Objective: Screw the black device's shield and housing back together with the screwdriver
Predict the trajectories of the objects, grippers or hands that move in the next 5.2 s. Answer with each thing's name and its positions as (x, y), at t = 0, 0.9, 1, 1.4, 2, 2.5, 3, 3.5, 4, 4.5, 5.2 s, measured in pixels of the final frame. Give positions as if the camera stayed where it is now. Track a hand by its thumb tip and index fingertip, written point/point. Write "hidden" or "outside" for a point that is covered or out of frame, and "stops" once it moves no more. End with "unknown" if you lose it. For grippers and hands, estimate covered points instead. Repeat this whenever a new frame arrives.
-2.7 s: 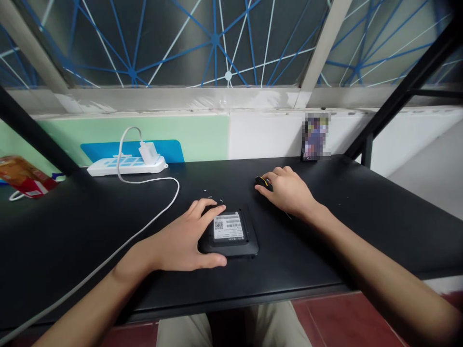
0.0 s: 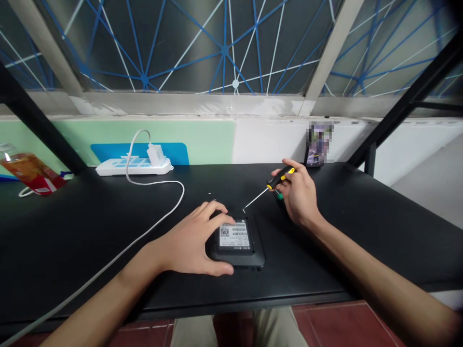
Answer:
yellow and black screwdriver: (271, 185) (271, 187) (271, 187) (270, 189) (267, 189) (272, 185) (247, 180) (236, 181) (244, 181) (271, 205) (272, 209)
small screw: (210, 193) (210, 193) (210, 193) (210, 193) (210, 193) (210, 193) (210, 193) (212, 193) (215, 195) (251, 238) (252, 248)
left hand: (230, 273)/(237, 225) (228, 268)/(235, 223) (228, 268)/(235, 223) (229, 269)/(234, 222) (227, 275)/(234, 219) (231, 274)/(236, 219) (230, 271)/(223, 212) stops
right hand: (286, 174)/(283, 161) (285, 175)/(282, 161) (285, 175)/(282, 161) (283, 176)/(281, 161) (271, 177)/(279, 163) (277, 172)/(285, 161) (253, 178)/(267, 171) (240, 176)/(248, 168) (253, 173)/(261, 165) (278, 188)/(276, 177) (277, 194)/(273, 180)

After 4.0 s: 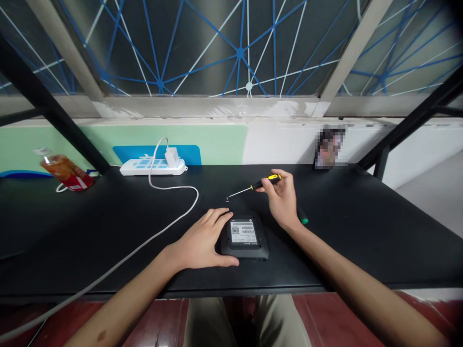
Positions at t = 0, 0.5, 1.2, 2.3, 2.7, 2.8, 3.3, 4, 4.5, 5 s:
yellow and black screwdriver: (255, 186) (279, 210) (280, 214) (280, 213) (279, 214) (279, 214) (278, 214) (280, 213) (258, 189) (253, 187)
small screw: (227, 198) (259, 237) (260, 246) (260, 245) (260, 246) (259, 246) (259, 245) hidden hidden hidden
right hand: (263, 180)/(271, 172) (286, 195)/(284, 183) (285, 201)/(282, 187) (286, 199)/(282, 186) (285, 200)/(281, 187) (285, 200)/(281, 187) (280, 199)/(280, 186) (283, 196)/(283, 183) (266, 181)/(272, 173) (259, 181)/(266, 172)

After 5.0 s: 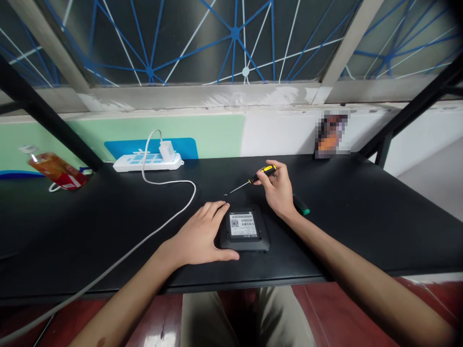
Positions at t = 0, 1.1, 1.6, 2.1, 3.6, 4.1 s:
yellow and black screwdriver: (252, 179) (250, 198) (249, 200) (249, 202) (278, 179) (274, 182)
small screw: (226, 195) (227, 228) (227, 232) (229, 233) hidden hidden
right hand: (258, 172)/(266, 163) (257, 182)/(258, 170) (256, 185)/(256, 172) (255, 188)/(256, 173) (284, 169)/(294, 154) (276, 175)/(287, 157)

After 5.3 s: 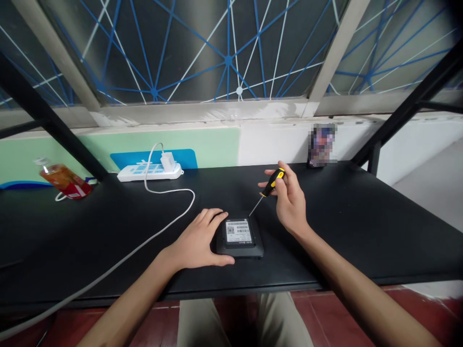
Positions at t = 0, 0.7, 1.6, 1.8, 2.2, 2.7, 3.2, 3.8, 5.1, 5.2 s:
yellow and black screwdriver: (266, 190) (266, 192) (266, 191) (267, 191) (267, 191) (267, 192) (268, 191) (272, 190) (265, 202) (265, 204)
left hand: (231, 262)/(230, 215) (232, 262)/(230, 215) (232, 262)/(231, 215) (232, 262)/(231, 215) (232, 262)/(231, 215) (232, 262)/(230, 214) (232, 262)/(230, 215) (231, 260)/(229, 214) (231, 252)/(226, 210) (230, 251)/(226, 211)
right hand: (277, 179)/(278, 162) (275, 180)/(277, 161) (280, 179)/(279, 159) (274, 178)/(277, 162) (280, 179)/(282, 159) (276, 179)/(276, 164) (271, 180)/(276, 164) (276, 177)/(280, 164) (264, 185)/(264, 173) (266, 183)/(264, 174)

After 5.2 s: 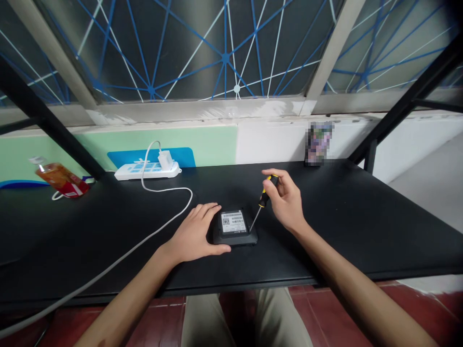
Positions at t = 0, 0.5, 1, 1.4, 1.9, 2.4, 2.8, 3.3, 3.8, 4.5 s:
yellow and black screwdriver: (263, 201) (261, 200) (262, 200) (262, 201) (261, 200) (262, 201) (260, 200) (261, 201) (265, 197) (244, 203)
right hand: (264, 181)/(261, 172) (262, 182)/(262, 168) (271, 180)/(265, 163) (261, 183)/(262, 170) (272, 179)/(265, 165) (274, 180)/(264, 170) (267, 180)/(265, 165) (272, 180)/(263, 166) (265, 180)/(270, 166) (249, 194)/(257, 178)

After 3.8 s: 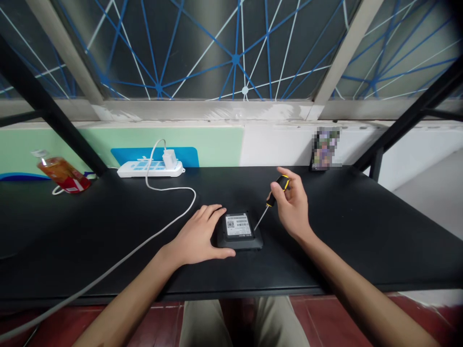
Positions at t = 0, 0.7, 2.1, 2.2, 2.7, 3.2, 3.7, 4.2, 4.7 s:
yellow and black screwdriver: (271, 200) (250, 206) stops
right hand: (272, 183)/(277, 170) (256, 198)/(264, 181) (258, 198)/(257, 179) (259, 199)/(256, 180) (260, 198)/(259, 176) (264, 199)/(262, 174) (259, 199)/(257, 177) stops

